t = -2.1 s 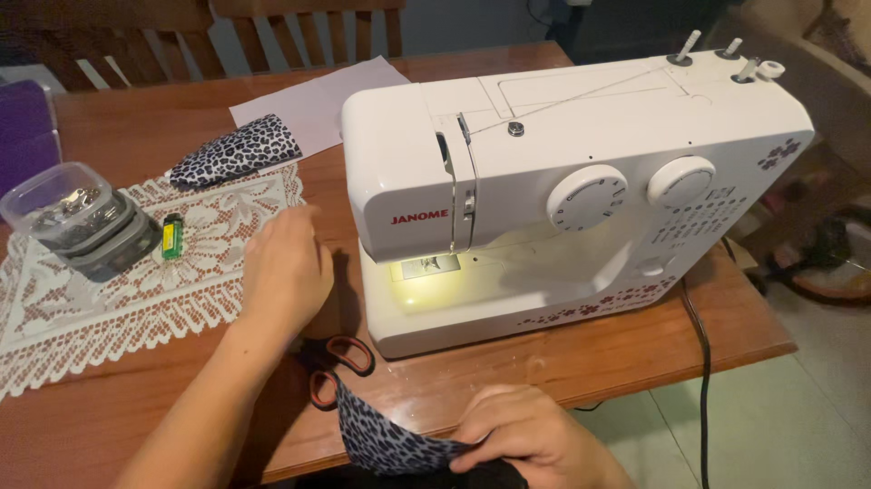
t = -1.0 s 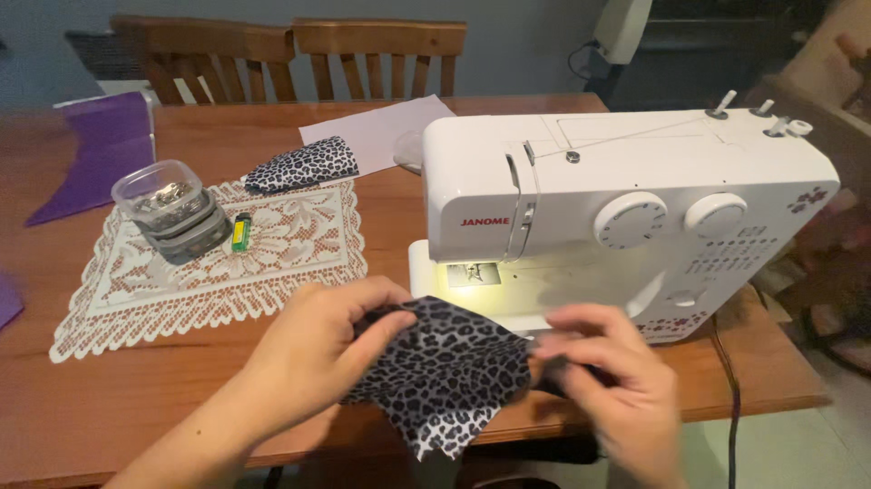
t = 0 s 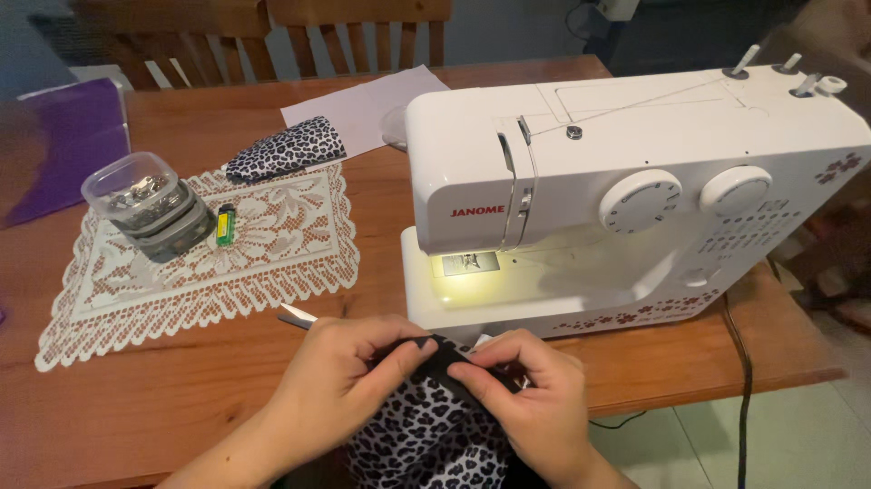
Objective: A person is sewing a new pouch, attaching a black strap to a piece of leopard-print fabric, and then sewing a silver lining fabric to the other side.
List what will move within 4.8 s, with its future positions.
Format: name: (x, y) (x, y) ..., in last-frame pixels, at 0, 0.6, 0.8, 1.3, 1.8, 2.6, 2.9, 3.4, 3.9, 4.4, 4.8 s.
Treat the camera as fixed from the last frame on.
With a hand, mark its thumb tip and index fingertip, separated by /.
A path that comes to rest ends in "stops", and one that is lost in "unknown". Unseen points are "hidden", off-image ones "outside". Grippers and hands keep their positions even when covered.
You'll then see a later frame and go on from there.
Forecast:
leopard-print fabric with black strap: (429, 418) (418, 414) (420, 417) (420, 392) (429, 349) (437, 329) (438, 331) (459, 342) (449, 339) (439, 346) (437, 348)
left hand: (429, 347)/(436, 356) (416, 344)/(426, 348) (416, 343)/(430, 348) (431, 303)/(443, 315) (448, 268)/(434, 237) (450, 277)/(436, 274) (449, 281)/(440, 275) (452, 265)/(458, 249) (471, 276)/(470, 266) (465, 289)/(461, 283) (463, 288)/(457, 286)
right hand: (454, 369)/(472, 368) (461, 375)/(481, 380) (470, 371)/(482, 375) (476, 354)/(470, 330) (472, 311)/(467, 294) (471, 307)/(470, 284) (472, 305)/(469, 284) (490, 287)/(498, 307) (485, 293)/(481, 285) (482, 294)/(477, 289) (475, 304)/(470, 295)

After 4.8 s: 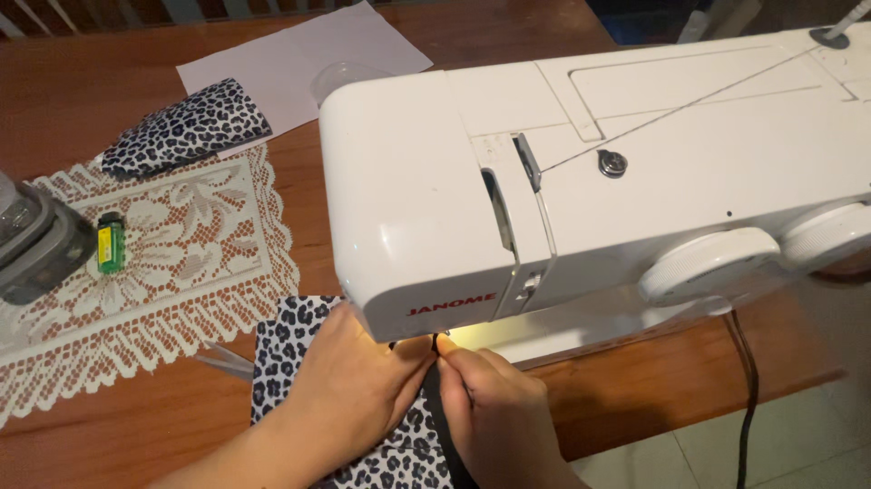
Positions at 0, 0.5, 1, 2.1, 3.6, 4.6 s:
leopard-print fabric with black strap: (401, 441) (408, 445) (409, 447) (415, 436) (432, 431) (426, 430)
left hand: (433, 353)/(423, 349) (435, 358)/(423, 355) (441, 358)/(427, 361) (435, 360)/(437, 337) (452, 357)/(447, 329) (440, 353)/(435, 356)
right hand: (449, 364)/(441, 351) (452, 370)/(446, 347) (461, 378)/(455, 350) (451, 381)/(475, 343) (464, 374)/(484, 385) (468, 374)/(491, 379)

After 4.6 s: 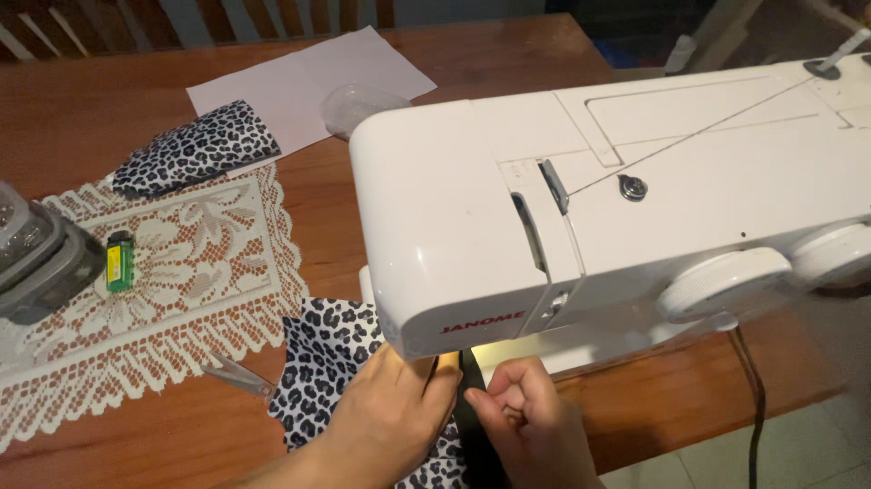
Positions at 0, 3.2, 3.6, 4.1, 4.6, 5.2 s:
leopard-print fabric with black strap: (435, 455) (433, 463) (439, 456) (444, 455) (436, 465) (451, 479)
left hand: (450, 377)/(444, 380) (444, 382)/(434, 389) (449, 383)/(440, 381) (461, 383)/(445, 367) (485, 435)/(458, 346) (470, 413)/(465, 364)
right hand: (476, 396)/(499, 401) outside (712, 347)/(724, 334) (720, 337)/(713, 332) (711, 337)/(709, 335) (516, 413)/(509, 406)

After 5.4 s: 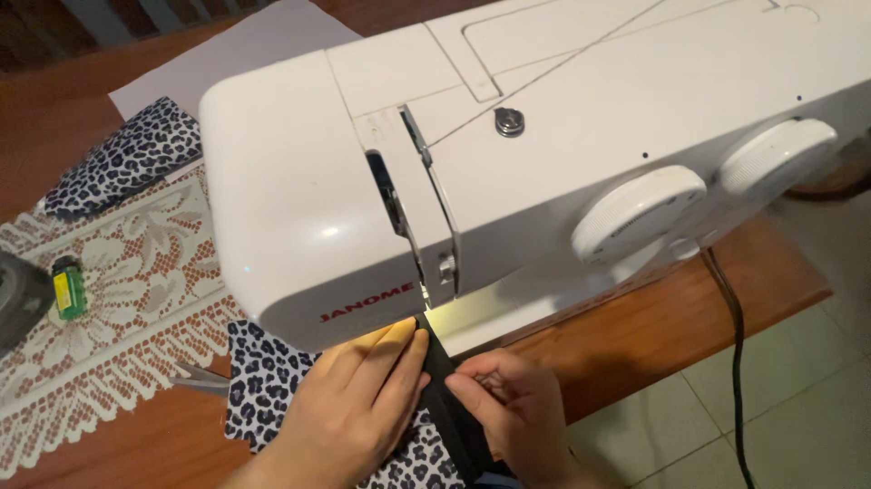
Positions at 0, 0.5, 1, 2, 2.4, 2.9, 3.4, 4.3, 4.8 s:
leopard-print fabric with black strap: (419, 451) (420, 451) (418, 456) (262, 370) (259, 367) (263, 364) (256, 360) (381, 433) (379, 431)
left hand: (429, 376)/(424, 336) (426, 380)/(426, 339) (424, 378)/(428, 340) (429, 377)/(414, 333) (438, 388)/(416, 330) (432, 389)/(406, 308) (427, 383)/(403, 301) (371, 382)/(404, 333) (375, 375)/(406, 331)
right hand: (450, 381)/(458, 387) (443, 386)/(454, 390) (442, 387)/(453, 396) (431, 376)/(430, 363) (437, 371)/(426, 352) (439, 374)/(426, 332) (427, 368)/(415, 324) (445, 428)/(413, 392) (436, 412)/(415, 407)

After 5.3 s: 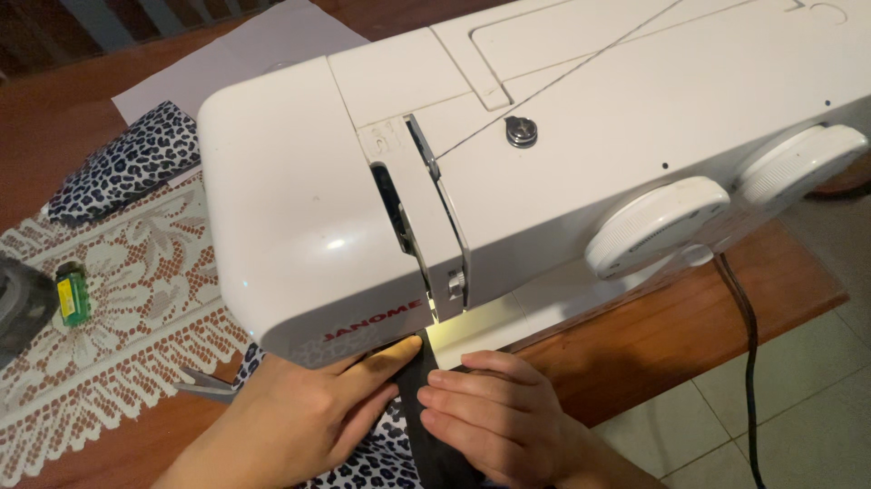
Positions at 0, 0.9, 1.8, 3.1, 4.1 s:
left hand: (390, 385)/(416, 341) (387, 389)/(418, 345) (382, 388)/(414, 334) (381, 370)/(410, 342) (373, 370)/(408, 347)
right hand: (449, 431)/(426, 419) (448, 431)/(419, 415) (456, 417)/(420, 403) (455, 378)/(420, 374) (438, 402)/(421, 396)

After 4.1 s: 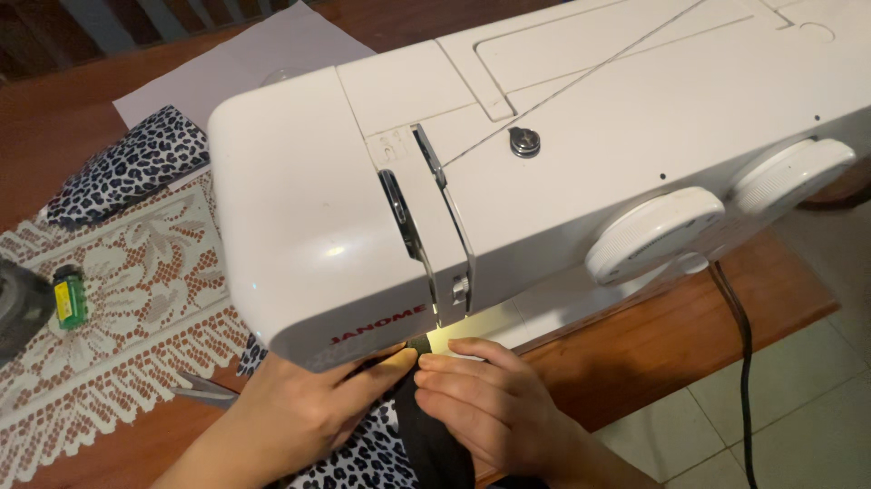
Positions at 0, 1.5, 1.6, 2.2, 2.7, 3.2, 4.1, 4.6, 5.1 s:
left hand: (373, 375)/(408, 351) (383, 371)/(404, 337) (384, 371)/(402, 338) (392, 373)/(394, 329) (389, 376)/(403, 346) (393, 377)/(407, 342) (390, 375)/(404, 341) (384, 367)/(399, 337) (381, 357)/(389, 330)
right hand: (438, 407)/(421, 400) (441, 383)/(419, 382) (442, 380)/(419, 380) (437, 359)/(419, 358) (435, 385)/(420, 383) (427, 391)/(415, 386) (430, 388)/(415, 379) (439, 370)/(415, 365) (441, 358)/(415, 357)

